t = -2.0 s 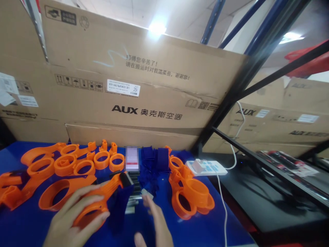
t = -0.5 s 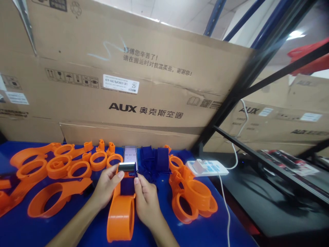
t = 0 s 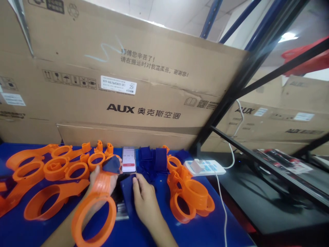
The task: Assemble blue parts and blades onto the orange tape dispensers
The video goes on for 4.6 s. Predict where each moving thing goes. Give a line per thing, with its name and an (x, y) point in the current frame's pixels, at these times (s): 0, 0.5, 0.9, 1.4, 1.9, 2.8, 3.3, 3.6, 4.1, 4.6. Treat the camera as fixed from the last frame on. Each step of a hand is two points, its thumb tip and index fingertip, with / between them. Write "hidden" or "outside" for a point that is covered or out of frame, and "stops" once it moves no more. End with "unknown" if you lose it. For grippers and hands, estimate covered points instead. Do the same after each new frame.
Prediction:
orange tape dispenser: (119, 207) (120, 207) (120, 206) (123, 204) (121, 211) (124, 212) (117, 217) (107, 219) (117, 221) (110, 215)
small blue side cover: (134, 169) (134, 169) (133, 169) (132, 170) (131, 174) (130, 176) (131, 177) (143, 177) hidden hidden
black roller: (125, 168) (124, 168) (124, 168) (125, 169) (122, 174) (122, 175) (122, 176) (125, 178) (128, 182) (143, 179)
silver metal blade: (124, 164) (124, 164) (123, 164) (125, 165) (123, 169) hidden hidden hidden (128, 178) (118, 170)
right hand: (136, 179)/(130, 173) (164, 157)/(163, 149) (156, 156)/(159, 149) (133, 176)/(131, 164) (133, 179)/(129, 168) (133, 183)/(130, 171) (130, 186)/(130, 170) (145, 177)/(139, 181) (151, 183)/(151, 174) (146, 184)/(144, 176)

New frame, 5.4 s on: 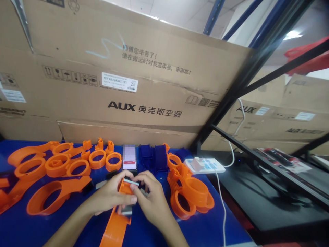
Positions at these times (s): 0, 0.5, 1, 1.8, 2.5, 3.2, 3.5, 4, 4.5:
orange tape dispenser: (116, 220) (103, 196) (110, 206) (106, 216) (94, 203) (82, 190) stops
orange tape dispenser: (57, 193) (57, 193) (57, 193) hidden hidden (122, 197) (121, 201) (117, 189) (122, 194)
silver metal blade: (131, 183) (155, 176) (143, 210) stops
blue rectangular plastic flap: hidden hidden hidden hidden hidden (126, 179) (125, 181) (128, 175) (158, 178)
small blue side cover: hidden hidden hidden hidden hidden (132, 166) (132, 167) (112, 161) (122, 163)
black roller: (88, 188) hidden hidden hidden hidden (126, 165) (127, 165) hidden hidden
silver metal blade: hidden hidden hidden hidden hidden (125, 160) (125, 161) (120, 160) (115, 159)
left hand: (136, 194)/(134, 180) (116, 163)/(114, 163) (121, 167)/(120, 163) unknown
right hand: (136, 183)/(134, 180) (157, 181)/(156, 184) (141, 221)/(140, 201) outside/(113, 220) (109, 194)/(110, 175) (130, 172)/(133, 182) (132, 173)/(134, 184) (135, 169)/(135, 177) (164, 175)/(163, 164)

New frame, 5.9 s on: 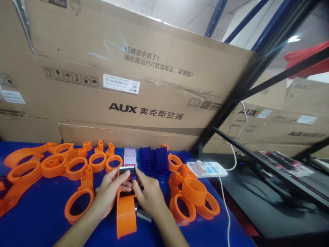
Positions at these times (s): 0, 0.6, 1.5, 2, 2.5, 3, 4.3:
orange tape dispenser: (126, 207) (123, 208) (126, 214) (124, 217) (124, 215) (122, 218) (109, 210)
small blue side cover: (133, 174) (132, 173) (133, 175) (136, 180) (156, 176) hidden hidden
black roller: (127, 172) (126, 170) (125, 174) (126, 177) (126, 176) (139, 181) hidden
silver metal blade: (127, 167) (126, 167) (125, 171) (127, 173) (126, 172) (130, 174) (161, 168)
left hand: (130, 171)/(130, 171) (129, 170)/(128, 170) (131, 175)/(130, 174) (133, 175)/(135, 176) (132, 175)/(131, 172) (133, 175)/(134, 172) (115, 165)/(118, 163)
right hand: (135, 180)/(133, 166) (135, 183)/(133, 166) (136, 185)/(133, 170) (140, 184)/(135, 174) (154, 175)/(153, 170) (141, 185)/(137, 177) (165, 172)/(164, 176)

